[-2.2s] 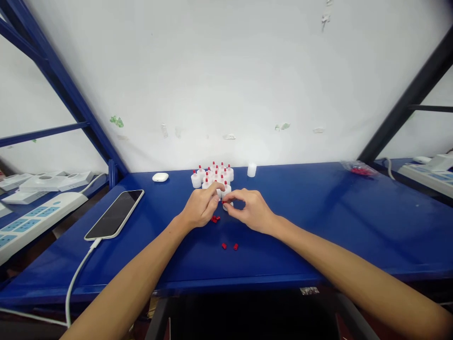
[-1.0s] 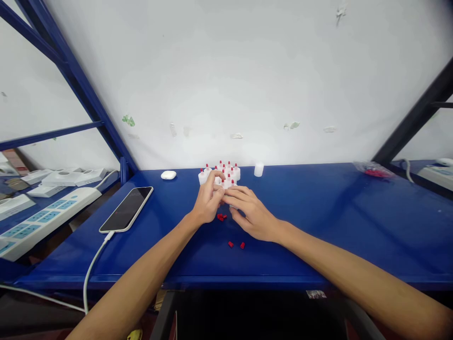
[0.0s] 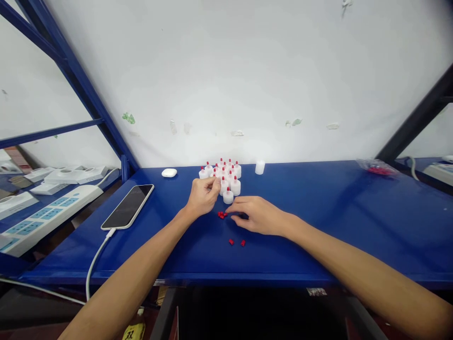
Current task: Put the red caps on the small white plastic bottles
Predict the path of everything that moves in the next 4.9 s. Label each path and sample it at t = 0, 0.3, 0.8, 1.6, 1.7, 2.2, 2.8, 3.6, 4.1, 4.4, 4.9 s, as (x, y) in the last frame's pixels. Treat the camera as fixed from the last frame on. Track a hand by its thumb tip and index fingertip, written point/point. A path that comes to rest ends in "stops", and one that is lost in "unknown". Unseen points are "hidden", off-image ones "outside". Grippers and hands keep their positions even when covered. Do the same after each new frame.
uncapped white plastic bottle: (260, 167) (260, 167) (260, 167) (260, 167) (260, 167) (260, 167) (260, 167) (257, 173) (249, 174) (249, 174) (252, 168)
small red cap: (225, 213) (225, 214) (230, 192) hidden hidden hidden hidden hidden hidden hidden hidden
left hand: (219, 179)/(216, 197) (221, 186)/(223, 198) (228, 192)/(236, 186) (236, 205)/(240, 192) (232, 201)/(237, 190) (224, 192)/(222, 176) (211, 181)/(215, 188) (216, 182)/(218, 184) (213, 180)/(212, 188) (213, 179)/(214, 189) (209, 183)/(216, 190)
right hand: (234, 216)/(225, 214) (228, 216)/(224, 217) (232, 198)/(226, 196) (230, 205)/(226, 203) (231, 205)/(229, 198) (233, 211)/(213, 205) (236, 203)/(222, 191) (258, 179)/(255, 169) (257, 178)/(252, 171) (253, 182)/(245, 168) (250, 177)/(247, 163)

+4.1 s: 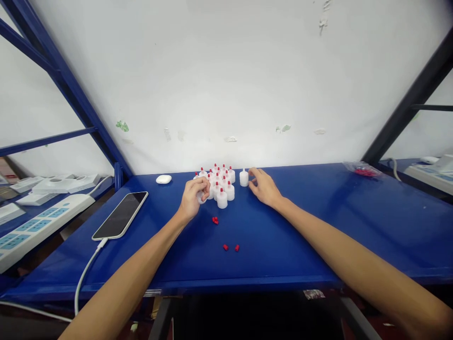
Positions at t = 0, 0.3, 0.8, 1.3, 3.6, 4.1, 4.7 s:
uncapped white plastic bottle: (243, 178) (243, 178) (245, 173) (220, 197) hidden hidden hidden
small red cap: (217, 218) (217, 218) (217, 218) (217, 218) (217, 218) (216, 218) (218, 193)
left hand: (207, 185)/(207, 193) (207, 184)/(208, 194) (203, 188)/(210, 196) (212, 189)/(219, 179) (200, 181)/(209, 187) (207, 187)/(214, 191) (215, 194)/(215, 197)
right hand: (250, 182)/(246, 175) (247, 186)/(239, 172) (243, 181)/(240, 168) (221, 207)/(217, 191) (268, 301)/(243, 296) (220, 219)/(217, 223) (221, 196)/(219, 196)

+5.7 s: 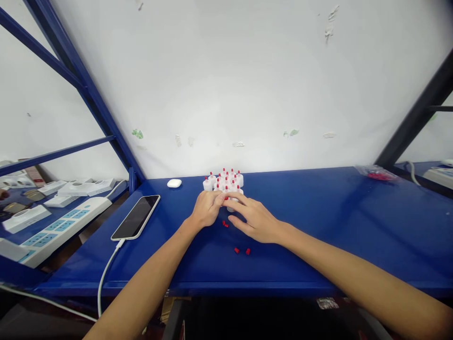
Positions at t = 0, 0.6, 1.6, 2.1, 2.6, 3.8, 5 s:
small red cap: (224, 223) (224, 223) (230, 198) hidden hidden hidden hidden
left hand: (225, 193)/(220, 209) (222, 193)/(221, 207) (226, 196)/(226, 213) (231, 201)/(229, 214) (234, 206)/(230, 215) (220, 191)/(223, 198) (223, 193)/(225, 200)
right hand: (232, 216)/(224, 210) (238, 211)/(232, 210) (234, 204)/(229, 201) (230, 208)/(228, 208) (231, 209)/(227, 208) (241, 207)/(236, 208) (233, 214)/(226, 211)

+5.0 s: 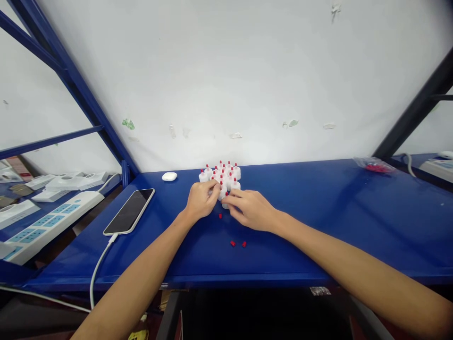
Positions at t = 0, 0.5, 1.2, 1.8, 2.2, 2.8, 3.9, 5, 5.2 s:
small red cap: (244, 244) (244, 244) (244, 244) (244, 244) (244, 244) (244, 244) (229, 203) hidden hidden
small red cap: (220, 216) (224, 203) hidden hidden hidden hidden hidden hidden hidden
left hand: (218, 186)/(220, 193) (216, 189)/(224, 180) (221, 193)/(225, 182) (212, 181)/(214, 172) (204, 185)/(208, 179) (214, 184)/(215, 190) (231, 204)/(234, 196) (224, 191)/(216, 177) (224, 192)/(217, 178)
right hand: (229, 207)/(221, 205) (224, 208)/(222, 208) (228, 203)/(219, 197) (237, 196)/(221, 184) (235, 201)/(221, 193) (237, 210)/(233, 209) (232, 205)/(228, 206) (228, 212)/(214, 207) (228, 213)/(214, 206)

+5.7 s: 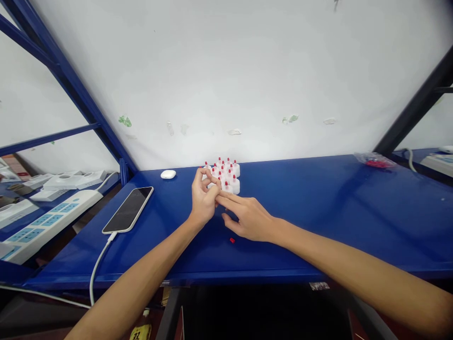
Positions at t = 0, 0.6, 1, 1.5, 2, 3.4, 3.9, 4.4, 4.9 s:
small red cap: (231, 240) (231, 240) (227, 221) (221, 195) hidden hidden hidden hidden hidden
short white bottle with red cap: (214, 192) (221, 207) (222, 208) (222, 208) (222, 208) (221, 206) (240, 195) (237, 191) (239, 191)
left hand: (220, 188)/(211, 179) (211, 182)/(212, 185) (215, 183)/(220, 194) (220, 190)/(223, 181) (225, 191)/(223, 183) (184, 166)/(181, 177) (205, 182)/(194, 193) (224, 196)/(222, 205) (225, 196)/(225, 203)
right hand: (226, 214)/(209, 200) (233, 216)/(223, 214) (233, 239)/(237, 237) (222, 197)/(223, 197) (220, 199)/(221, 199) (224, 203)/(223, 203) (243, 193)/(242, 193) (240, 186)/(238, 186) (252, 182)/(247, 178)

